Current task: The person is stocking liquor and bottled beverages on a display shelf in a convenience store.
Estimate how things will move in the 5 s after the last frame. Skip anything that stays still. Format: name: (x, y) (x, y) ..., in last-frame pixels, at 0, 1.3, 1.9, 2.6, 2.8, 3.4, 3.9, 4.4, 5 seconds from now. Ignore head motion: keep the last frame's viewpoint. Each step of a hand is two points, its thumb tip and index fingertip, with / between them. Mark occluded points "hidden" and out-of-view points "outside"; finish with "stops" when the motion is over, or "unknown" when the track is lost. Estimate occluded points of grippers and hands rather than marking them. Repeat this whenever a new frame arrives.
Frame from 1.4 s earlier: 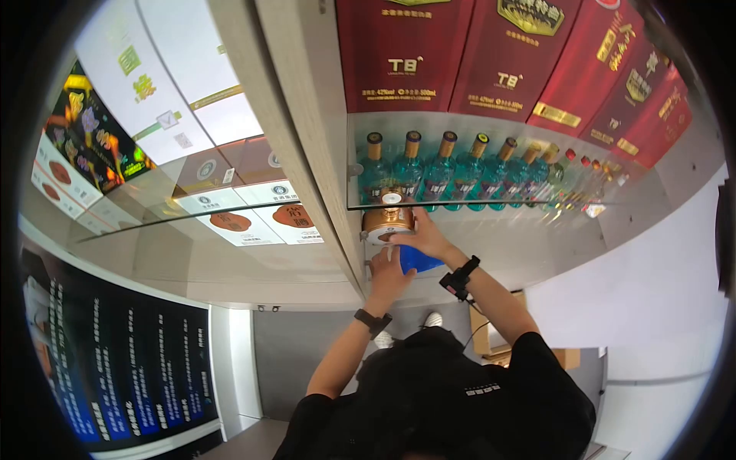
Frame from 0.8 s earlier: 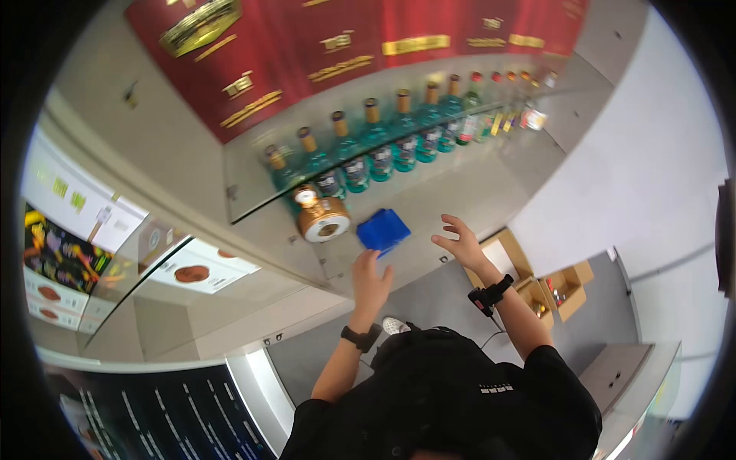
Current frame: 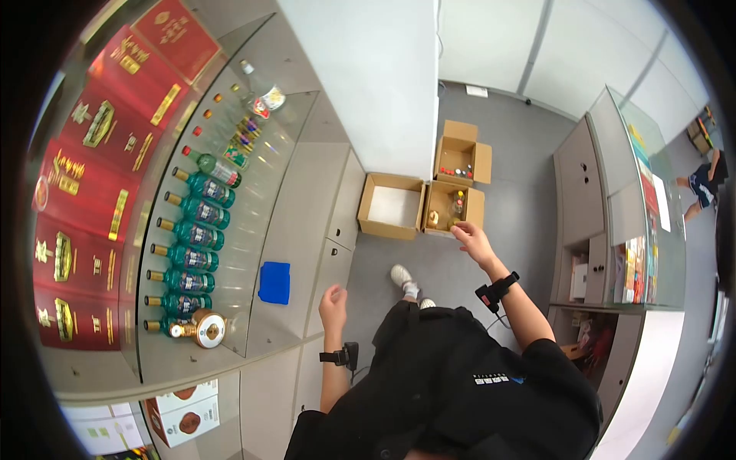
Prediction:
round gold liquor bottle with white label: (434, 217) (434, 217) (435, 215) (439, 215) (445, 210) (449, 198) (452, 180) (434, 165) (391, 229)
left hand: (343, 290)/(337, 285) (434, 203)/(427, 209) (438, 212)/(428, 213) (440, 211)/(437, 209) (445, 205)/(443, 203) (457, 188)/(463, 183) (439, 149)/(434, 148) (401, 148)/(425, 155) (359, 242)/(377, 231)
right hand: (453, 227)/(455, 226) (491, 212)/(482, 223) (490, 225)/(481, 230) (474, 224)/(472, 228) (464, 220)/(468, 214) (462, 200)/(459, 184) (463, 177)/(465, 157) (457, 162)/(448, 136) (418, 226)/(392, 201)

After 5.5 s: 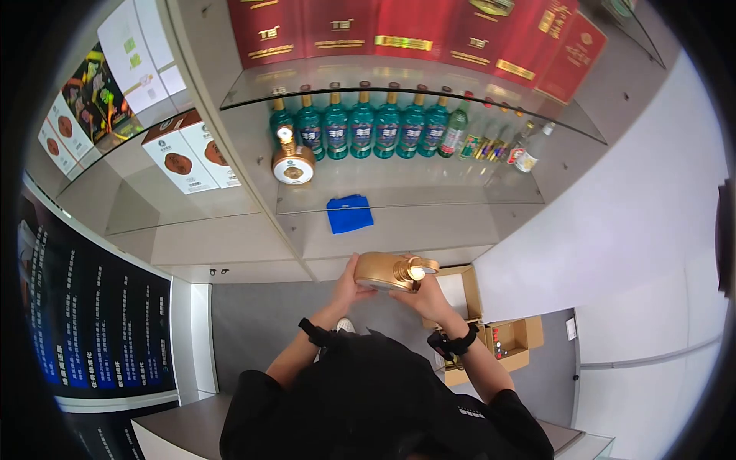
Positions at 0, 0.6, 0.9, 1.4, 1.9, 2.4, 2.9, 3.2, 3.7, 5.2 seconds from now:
round gold liquor bottle with white label: (385, 271) (343, 218) (336, 185) (338, 155) (334, 155) (336, 161) stops
left hand: (353, 254)/(372, 263) (311, 212)/(337, 220) (305, 181)/(327, 188) (308, 176)/(296, 185) (307, 173)/(292, 186) (305, 168)/(295, 183) (300, 175)/(296, 185) (299, 192)/(293, 196) (305, 262)/(309, 265) (455, 329)/(447, 332)
right hand: (393, 295)/(400, 260) (350, 232)/(355, 204) (342, 194)/(344, 167) (345, 162)/(342, 139) (341, 163)/(337, 142) (342, 169)/(341, 150) (341, 165)/(338, 143) (342, 167)/(348, 138) (378, 215)/(393, 194) (508, 410)/(502, 408)

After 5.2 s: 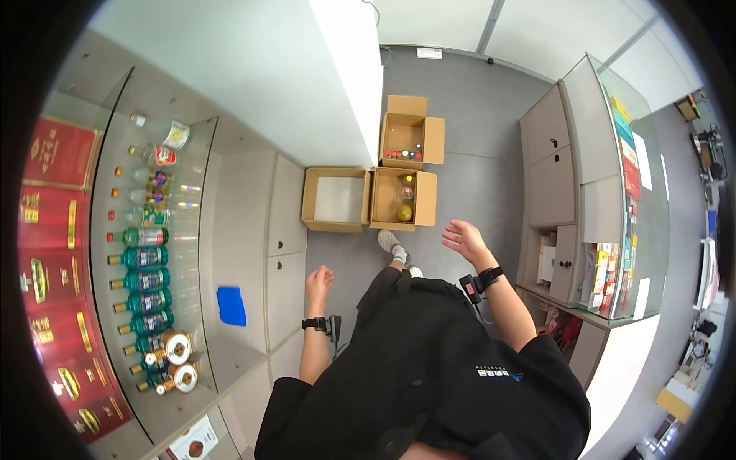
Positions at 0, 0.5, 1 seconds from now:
left hand: (323, 266)/(328, 270) (366, 219)/(363, 226) (395, 214)/(389, 218)
right hand: (453, 222)/(450, 222) (452, 213)/(445, 218) (458, 234)/(450, 240)

